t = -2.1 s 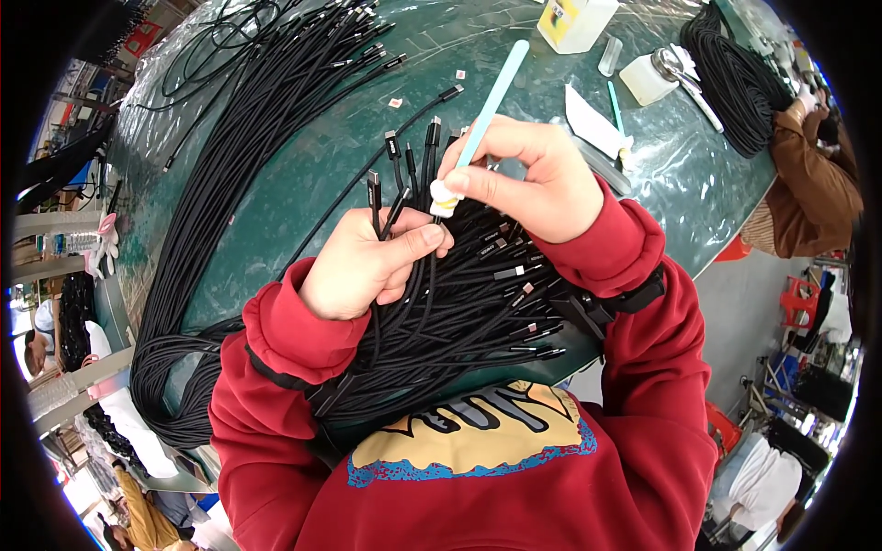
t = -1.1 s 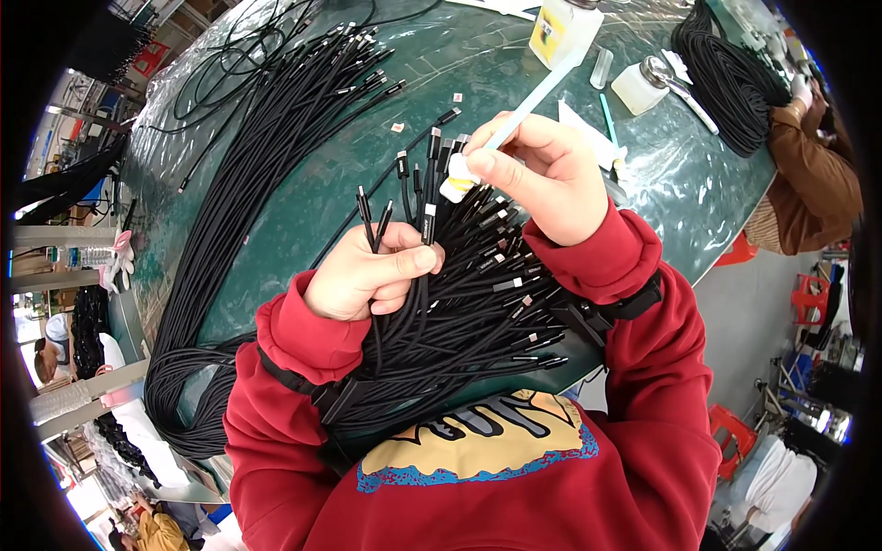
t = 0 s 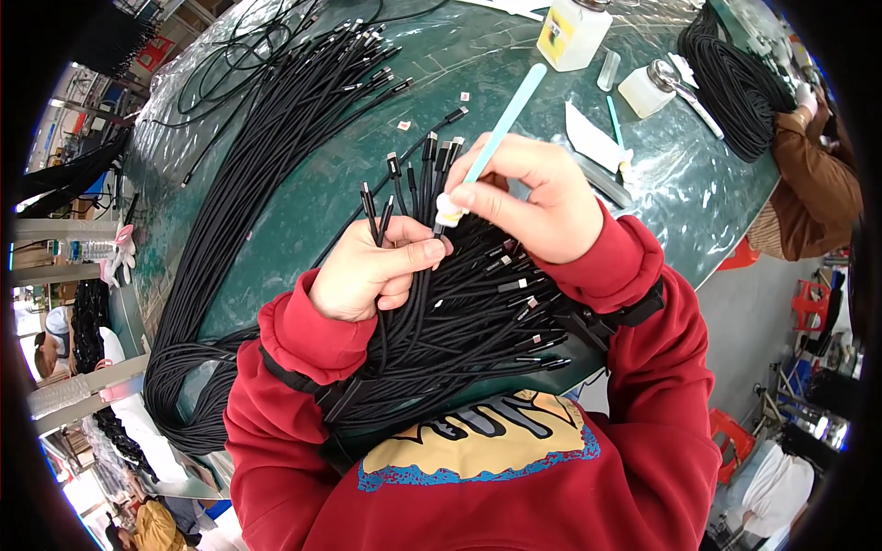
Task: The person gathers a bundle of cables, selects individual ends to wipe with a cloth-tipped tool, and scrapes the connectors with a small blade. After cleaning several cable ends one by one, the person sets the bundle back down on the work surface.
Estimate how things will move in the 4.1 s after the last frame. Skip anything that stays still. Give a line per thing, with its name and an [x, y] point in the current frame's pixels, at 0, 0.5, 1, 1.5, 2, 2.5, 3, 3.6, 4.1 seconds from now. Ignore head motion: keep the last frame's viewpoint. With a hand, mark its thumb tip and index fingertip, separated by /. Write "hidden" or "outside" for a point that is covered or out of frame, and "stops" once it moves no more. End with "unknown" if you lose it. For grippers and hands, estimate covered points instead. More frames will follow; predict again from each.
teal stick with cloth tip: [493, 142] [490, 142] [528, 121] [513, 115] stops
bundle of black cables: [401, 264] [400, 262] [398, 260] [440, 219] [448, 222] [445, 225] stops
left hand: [433, 244]/[435, 250] [432, 238]/[443, 247] [437, 256]/[441, 251] [371, 218]/[389, 207] [351, 187]/[389, 177] [349, 189]/[385, 171] [378, 239]/[392, 216] [367, 242]/[369, 229] [368, 232]/[367, 198]
right hand: [463, 196]/[459, 192] [455, 205]/[448, 200] [524, 138]/[530, 127] [439, 144]/[417, 156] [387, 243]/[381, 228] [383, 236]/[383, 239] [393, 253]/[384, 262] [388, 285]/[395, 286] [390, 266]/[384, 277]

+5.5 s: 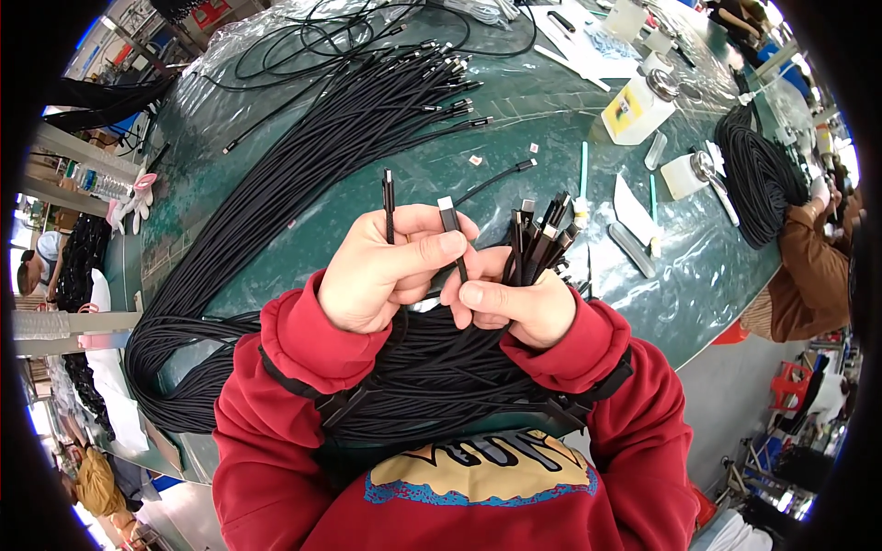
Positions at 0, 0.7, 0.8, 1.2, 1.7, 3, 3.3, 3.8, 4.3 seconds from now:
teal stick with cloth tip: [653, 209] [653, 209] [653, 209] [653, 209] [653, 209] [653, 209] [653, 209] [653, 209] [641, 195]
bundle of black cables: [521, 273] [511, 267] [510, 267] [522, 270] [515, 273] [513, 305] [505, 364] [534, 366] [522, 297]
left hand: [443, 233]/[465, 233] [459, 234]/[485, 230] [469, 243]/[490, 238] [462, 253]/[457, 236] [475, 269]/[451, 260] [516, 352]/[522, 296] [524, 397]/[502, 410] [555, 382]/[547, 396] [552, 287]/[560, 301]
right hand: [461, 301]/[458, 297] [453, 284]/[443, 274] [456, 275]/[448, 268] [478, 282]/[466, 285] [460, 297]/[450, 302] [474, 310]/[497, 269] [637, 326]/[640, 238] [627, 333]/[620, 282] [644, 225]/[647, 222]

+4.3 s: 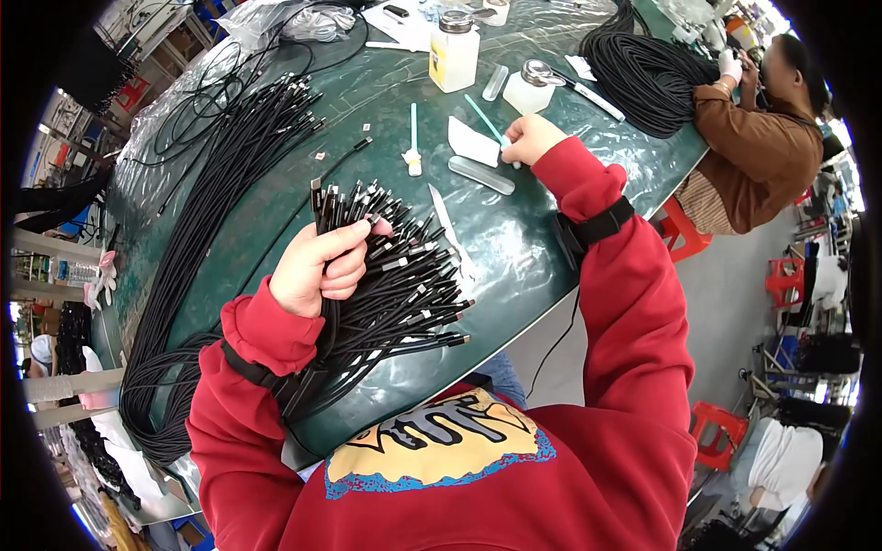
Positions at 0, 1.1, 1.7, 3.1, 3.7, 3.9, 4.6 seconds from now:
teal stick with cloth tip: [413, 138] [402, 134] [381, 146] [393, 136] [386, 148] stops
teal stick with cloth tip: [491, 127] [467, 120] stops
left hand: [359, 225]/[381, 236] [351, 216]/[368, 209] [352, 221]/[363, 229] [352, 219]/[360, 218] stops
right hand: [502, 152]/[509, 149] [414, 167]/[425, 162] [363, 195]/[369, 180] [378, 173]/[383, 159] [361, 200]/[368, 185] stops

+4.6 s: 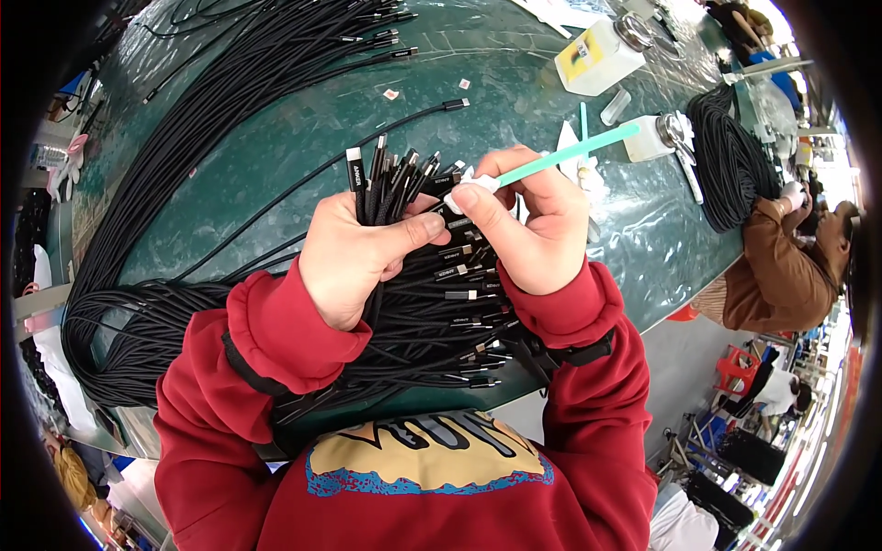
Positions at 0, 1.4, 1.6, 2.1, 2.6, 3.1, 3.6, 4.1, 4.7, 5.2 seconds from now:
teal stick with cloth tip: [544, 163] [537, 154] [535, 155] [567, 152] [526, 149] [527, 143] [540, 145] [553, 148] [522, 154] [524, 150]
left hand: [434, 218]/[429, 208] [437, 232]/[435, 214] [438, 227]/[438, 216] [420, 199]/[434, 196] [432, 210]/[438, 215] [428, 212]/[440, 209] [428, 213]/[439, 210] [425, 203]/[437, 204] [431, 210]/[446, 227] [431, 211]/[444, 225]
right hand: [465, 194]/[480, 181] [467, 195]/[478, 180] [483, 182]/[493, 171] [507, 173]/[514, 163] [460, 194]/[472, 183] [466, 180]/[476, 172] [469, 178]/[478, 173] [484, 180]/[492, 170] [467, 192]/[475, 181] [467, 191]/[475, 185]

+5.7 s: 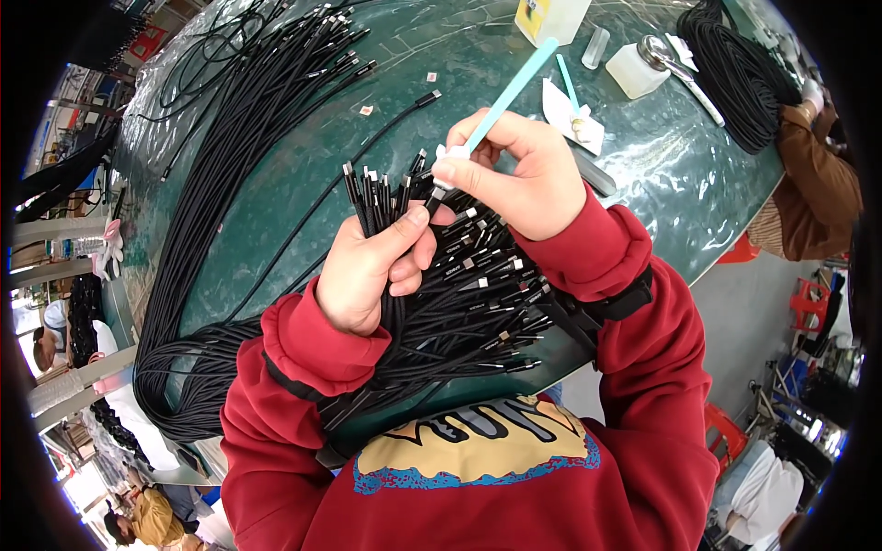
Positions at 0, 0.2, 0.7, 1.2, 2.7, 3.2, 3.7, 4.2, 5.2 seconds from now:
teal stick with cloth tip: [493, 114] [488, 128] [492, 127] [516, 108] [483, 128] [481, 122] [501, 113] [480, 133] [479, 123]
left hand: [420, 208]/[441, 219] [413, 205]/[434, 223] [411, 206]/[435, 222] [419, 185]/[435, 184] unknown
right hand: [443, 179]/[448, 167] [442, 186]/[447, 174] [449, 179]/[455, 168] [457, 159]/[466, 143] [440, 188]/[446, 177] [442, 180]/[450, 168] [447, 166]/[456, 156] [438, 188]/[444, 180] [442, 172]/[450, 164]

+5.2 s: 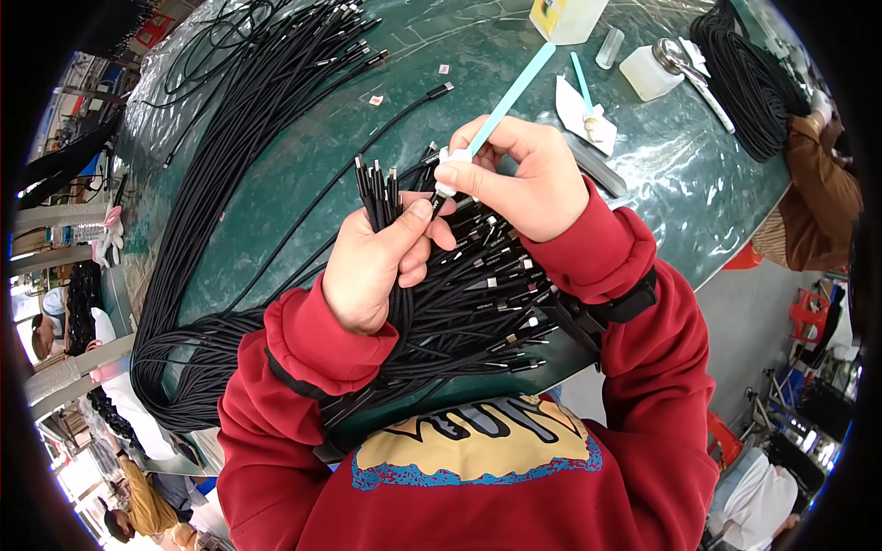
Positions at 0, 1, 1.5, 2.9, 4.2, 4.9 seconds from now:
teal stick with cloth tip: [495, 118] [503, 118] [499, 125] [530, 100] [504, 137] [528, 114]
bundle of black cables: [386, 223] [391, 228] [390, 225] [382, 252] [389, 255] [377, 245]
left hand: [424, 205]/[446, 209] [428, 205]/[443, 206] [426, 207]/[439, 208] [414, 225]/[442, 208] [428, 232]/[448, 227] [420, 227]/[427, 212]
right hand: [455, 168]/[463, 160] [452, 171]/[458, 161] [451, 184]/[457, 173] [472, 145]/[477, 133] [449, 203]/[456, 190] [464, 168]/[474, 158]

